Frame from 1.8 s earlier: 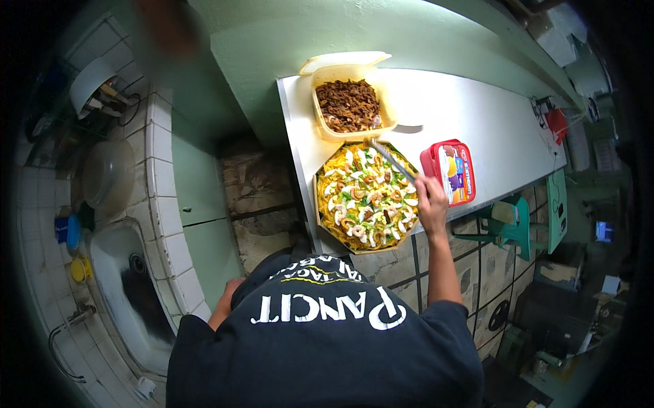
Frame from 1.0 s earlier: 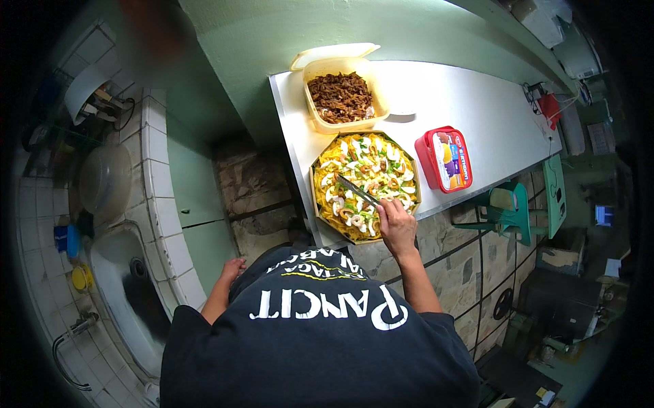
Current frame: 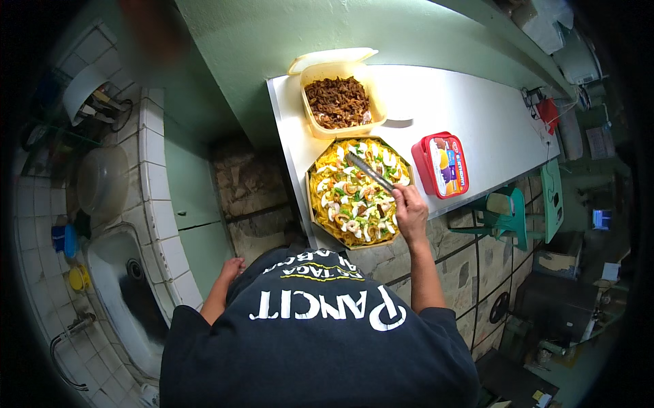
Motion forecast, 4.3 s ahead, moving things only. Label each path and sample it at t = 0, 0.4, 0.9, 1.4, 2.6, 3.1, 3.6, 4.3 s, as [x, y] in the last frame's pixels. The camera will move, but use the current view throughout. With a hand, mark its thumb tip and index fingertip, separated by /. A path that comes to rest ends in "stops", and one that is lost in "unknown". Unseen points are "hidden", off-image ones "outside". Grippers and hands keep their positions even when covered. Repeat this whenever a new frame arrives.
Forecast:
metal tongs: [374, 174] [344, 96] [343, 90] [336, 99] [427, 175] [414, 180] [418, 159] [376, 95]
left hand: [243, 259]/[245, 258] [244, 266]/[245, 263] [242, 276]/[240, 272] [242, 260]/[244, 261] [237, 258]/[239, 258] [240, 252]/[242, 251] [239, 261]/[241, 259] [242, 278]/[242, 275]
right hand: [397, 188]/[397, 185] [356, 102]/[362, 103] [358, 94]/[362, 96] [350, 104]/[355, 107] [447, 195]/[448, 193] [431, 195]/[431, 194] [436, 171]/[435, 172] [387, 97]/[392, 99]

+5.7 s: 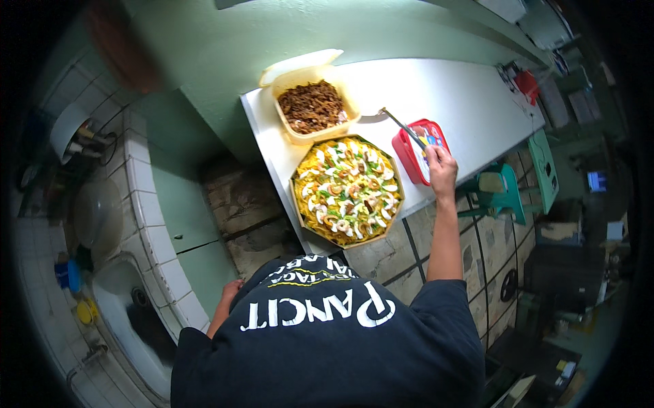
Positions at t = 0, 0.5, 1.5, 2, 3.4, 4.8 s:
metal tongs: [407, 131] [409, 207] [358, 108] [347, 101] [405, 130] [402, 206]
left hand: [243, 282]/[244, 279] [236, 257]/[239, 258] [242, 274]/[243, 274] [246, 294]/[245, 293] [238, 275]/[240, 274] [236, 269]/[238, 268]
right hand: [429, 148]/[428, 147] [429, 220]/[428, 220] [371, 114]/[376, 115] [358, 102]/[362, 100] [420, 149]/[422, 145] [424, 223]/[423, 220]

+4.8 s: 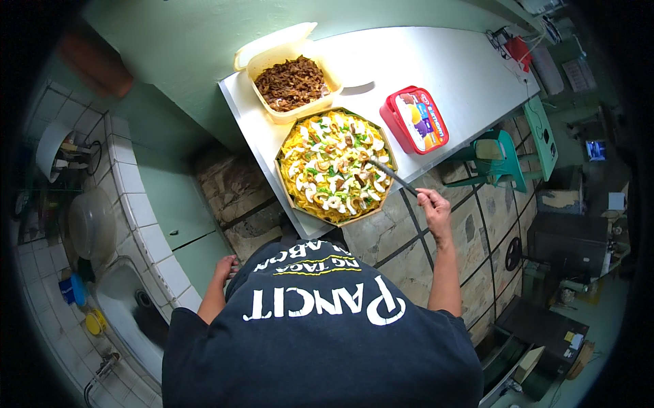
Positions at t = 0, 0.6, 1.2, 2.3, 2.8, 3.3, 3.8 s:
metal tongs: [395, 177] [374, 204] [369, 192] [375, 194] [412, 170] [351, 82] [296, 63]
left hand: [234, 257]/[237, 256] [233, 256]/[236, 256] [237, 261]/[239, 259] [238, 257]/[240, 256] [236, 250]/[238, 251] [241, 249]/[244, 249] [251, 282]/[249, 279]
right hand: [420, 194]/[418, 191] [398, 211]/[396, 210] [394, 202]/[394, 198] [401, 203]/[401, 199] [430, 190]/[428, 186] [373, 111]/[375, 105] [308, 67]/[311, 63]

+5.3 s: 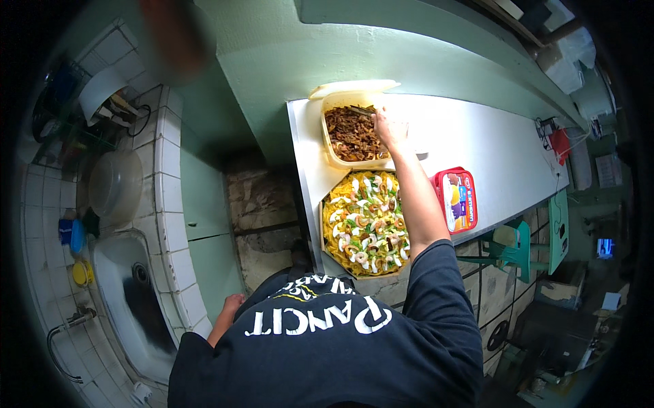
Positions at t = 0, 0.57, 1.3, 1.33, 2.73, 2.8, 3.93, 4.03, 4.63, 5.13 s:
metal tongs: [367, 113] [410, 169] [410, 224] [410, 224] [462, 278] [463, 278] [502, 194] [499, 188] [462, 154] [425, 140]
pale yellow container lid: [355, 87] [355, 87] [355, 87] [355, 87] [363, 122] [363, 122] [355, 120] [364, 123] stops
left hand: [244, 295]/[246, 294] [244, 282]/[246, 281] [242, 272]/[243, 272] [240, 270]/[241, 270] [352, 157]/[359, 150] [353, 158]/[360, 152] [366, 157]/[364, 141] [388, 141]/[388, 124] [401, 136]/[404, 117] [428, 184]/[418, 161]
right hand: [374, 113]/[379, 110] [430, 174]/[432, 176] [423, 225]/[428, 225] [426, 227]/[430, 227] [464, 300]/[460, 295] [464, 299]/[460, 295] [503, 208]/[496, 212] [500, 202]/[494, 206] [467, 165]/[466, 159] [455, 157]/[456, 147]

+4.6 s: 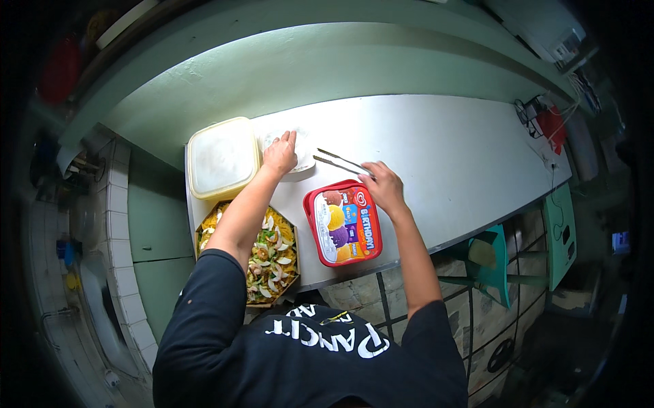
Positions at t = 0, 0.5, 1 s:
metal tongs: [343, 163] [307, 155] [307, 155]
left hand: [289, 155]/[292, 133] [309, 207]/[294, 182] [334, 247]/[323, 230]
right hand: [362, 175]/[364, 168] [355, 167]/[359, 155] [363, 190]/[366, 177]

